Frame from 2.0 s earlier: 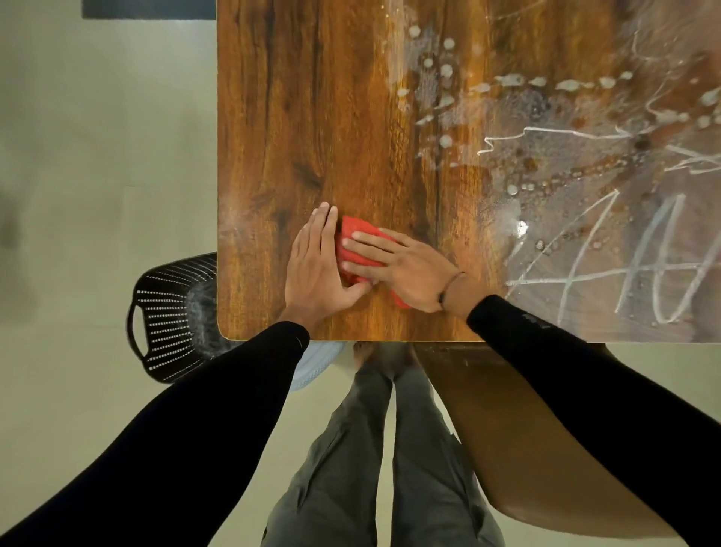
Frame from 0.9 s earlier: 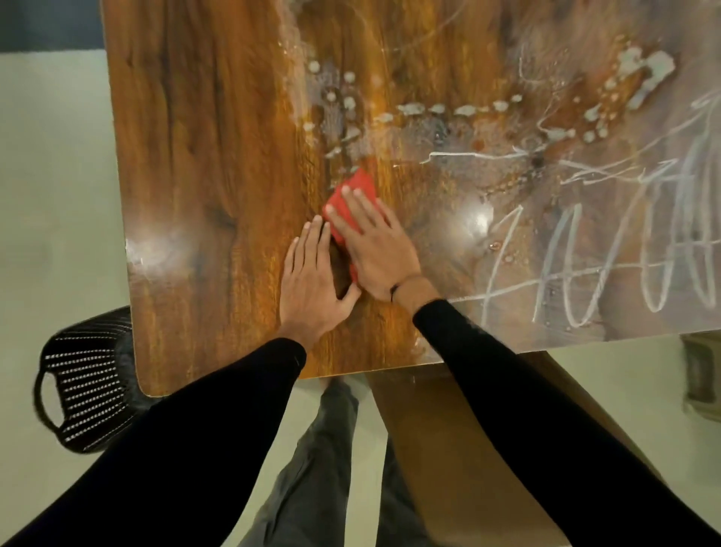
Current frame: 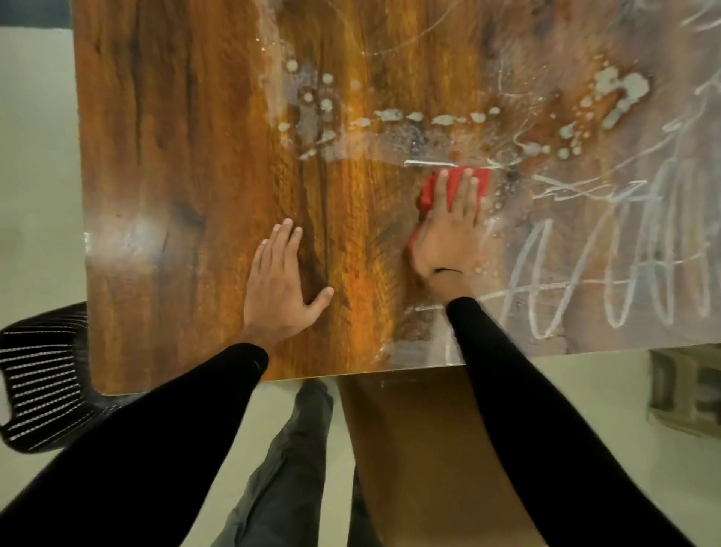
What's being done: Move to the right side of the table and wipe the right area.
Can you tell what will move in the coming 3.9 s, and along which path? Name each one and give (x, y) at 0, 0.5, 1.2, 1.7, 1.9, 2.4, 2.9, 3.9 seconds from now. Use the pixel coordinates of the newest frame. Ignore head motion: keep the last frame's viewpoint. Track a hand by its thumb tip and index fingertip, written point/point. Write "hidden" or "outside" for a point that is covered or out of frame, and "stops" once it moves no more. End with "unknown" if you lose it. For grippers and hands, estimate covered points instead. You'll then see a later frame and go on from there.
red cleaning cloth: (451, 203) (493, 227) (379, 293) (469, 302) (412, 308) (518, 301) (554, 294) (519, 283)
left hand: (330, 283)/(290, 227) (334, 283)/(305, 230) (332, 279)/(307, 229) (332, 281)/(308, 231) (353, 290)/(345, 244) (416, 309)/(414, 261) (416, 313)/(411, 261) (466, 302)/(453, 257)
right hand: (431, 213)/(447, 166) (478, 232)/(504, 190) (357, 314)/(371, 266) (447, 307)/(483, 274) (384, 329)/(404, 282) (491, 308)/(524, 273) (541, 302)/(562, 264) (500, 301)/(510, 259)

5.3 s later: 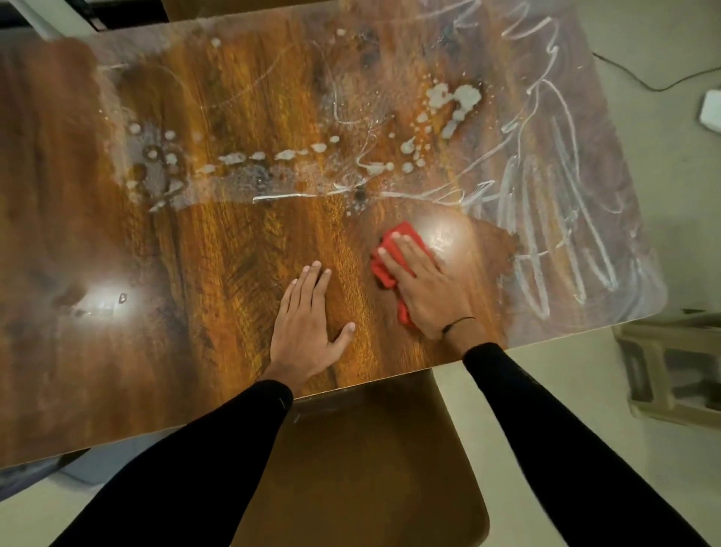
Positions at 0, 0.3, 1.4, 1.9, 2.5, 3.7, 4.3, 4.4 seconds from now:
red cleaning cloth: (402, 264) (383, 199) (424, 213) (436, 235) (453, 200) (390, 238) (457, 252) (458, 230)
left hand: (350, 319)/(319, 270) (351, 319)/(319, 270) (367, 285)/(314, 251) (390, 282)/(335, 252) (350, 288)/(295, 270) (320, 305)/(294, 280) (351, 299)/(330, 274) (394, 287)/(379, 261)
right hand: (393, 286)/(384, 242) (375, 216)/(370, 170) (425, 240)/(401, 211) (426, 209)/(412, 203) (418, 220)/(398, 189) (375, 258)/(344, 240) (451, 285)/(418, 271) (445, 259)/(415, 237)

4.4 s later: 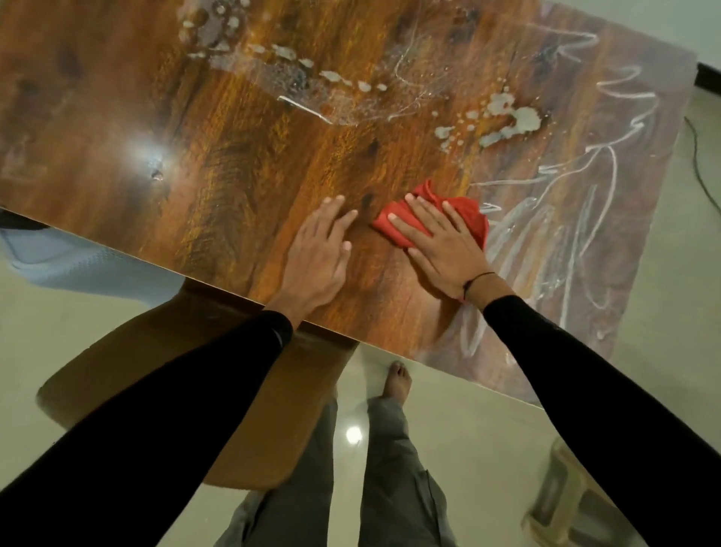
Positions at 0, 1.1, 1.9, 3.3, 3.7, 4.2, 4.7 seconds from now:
red cleaning cloth: (434, 223) (469, 328) (594, 354) (617, 324) (620, 297) (611, 270) (586, 261)
left hand: (345, 239)/(348, 210) (412, 251)/(416, 219) (426, 261)/(415, 223) (457, 284)/(438, 237) (457, 288)/(436, 239) stops
right hand: (407, 242)/(393, 208) (449, 347)/(441, 309) (569, 343)/(608, 322) (592, 318)/(630, 296) (589, 287)/(624, 262) (576, 283)/(582, 244) (551, 277)/(551, 237)

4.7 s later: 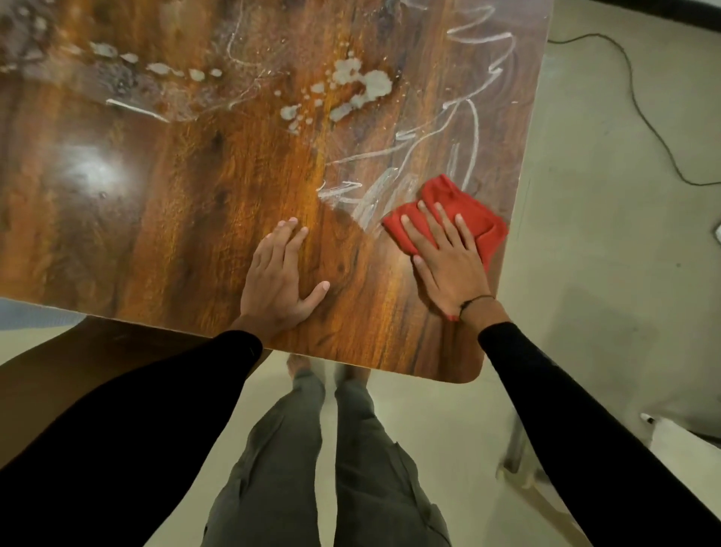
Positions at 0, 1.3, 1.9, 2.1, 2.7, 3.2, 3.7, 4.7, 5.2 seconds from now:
red cleaning cloth: (445, 228) (344, 174) (315, 144) (335, 171) (302, 166) (251, 170) (220, 193) (263, 210) (284, 292)
left hand: (327, 277)/(298, 228) (323, 275)/(283, 220) (318, 265)/(269, 218) (318, 264)/(267, 217) (318, 265)/(268, 219) (291, 257)/(224, 243) (254, 287)/(207, 314) (237, 339)/(230, 346) (269, 384)/(286, 329)
right hand: (416, 249)/(408, 209) (318, 201)/(301, 164) (292, 175)/(272, 140) (321, 208)/(294, 176) (294, 206)/(265, 178) (251, 210)/(214, 194) (221, 228)/(175, 227) (263, 242)/(222, 249) (302, 318)/(268, 344)

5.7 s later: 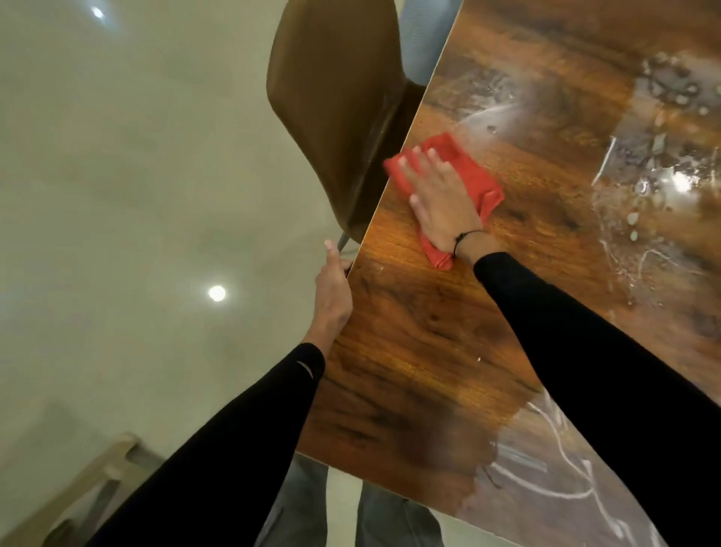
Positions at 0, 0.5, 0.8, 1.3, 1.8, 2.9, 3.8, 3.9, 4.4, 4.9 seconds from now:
red cleaning cloth: (445, 189) (436, 246) (435, 310) (431, 299) (548, 303) (509, 408) (523, 371) (554, 355) (496, 482) (520, 494)
left hand: (331, 239)/(379, 273) (320, 282)/(353, 311) (334, 302)/(338, 327) (340, 302)/(332, 328) (339, 302)/(331, 327) (381, 414)/(377, 400) (403, 406)/(388, 378) (418, 400)/(405, 372) (425, 394)/(425, 364) (429, 397)/(426, 365)
right hand: (413, 192)/(402, 155) (405, 263)/(380, 234) (415, 342)/(381, 320) (409, 329)/(378, 300) (522, 294)/(532, 255) (503, 426)/(519, 378) (526, 400)/(509, 367) (535, 371)/(524, 337) (475, 523)/(441, 509) (502, 538)/(466, 533)

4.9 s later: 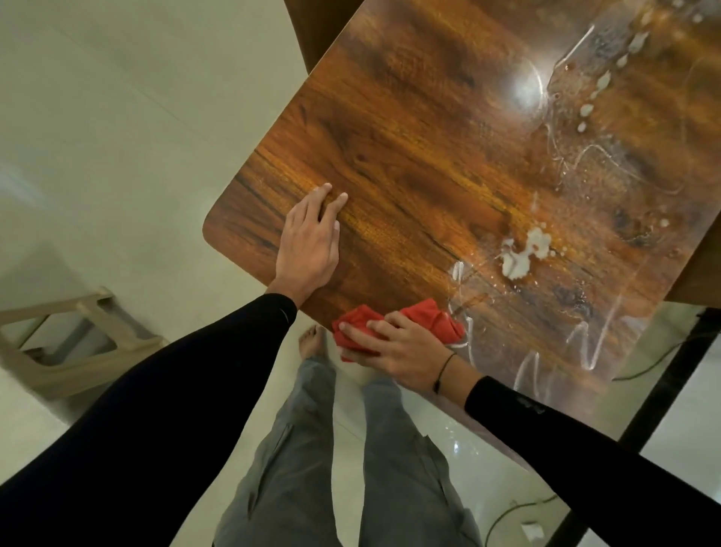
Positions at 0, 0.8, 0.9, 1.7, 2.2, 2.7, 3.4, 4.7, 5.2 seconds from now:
red cleaning cloth: (399, 329) (445, 281) (419, 340) (501, 277) (503, 308) (505, 338) (495, 289) (526, 307) (616, 371)
left hand: (333, 217)/(338, 190) (345, 221)/(339, 192) (344, 220)/(338, 190) (408, 265)/(415, 236) (408, 265)/(416, 237) (411, 266)/(417, 235) (412, 265)/(416, 236) (478, 276)/(486, 244) (480, 277)/(490, 245)
right hand: (373, 363)/(339, 345) (407, 293)/(390, 263) (387, 372)/(357, 352) (478, 272)/(462, 241) (473, 307)/(454, 279) (471, 351)/(447, 327) (471, 288)/(469, 245) (501, 299)/(510, 261) (614, 340)/(631, 330)

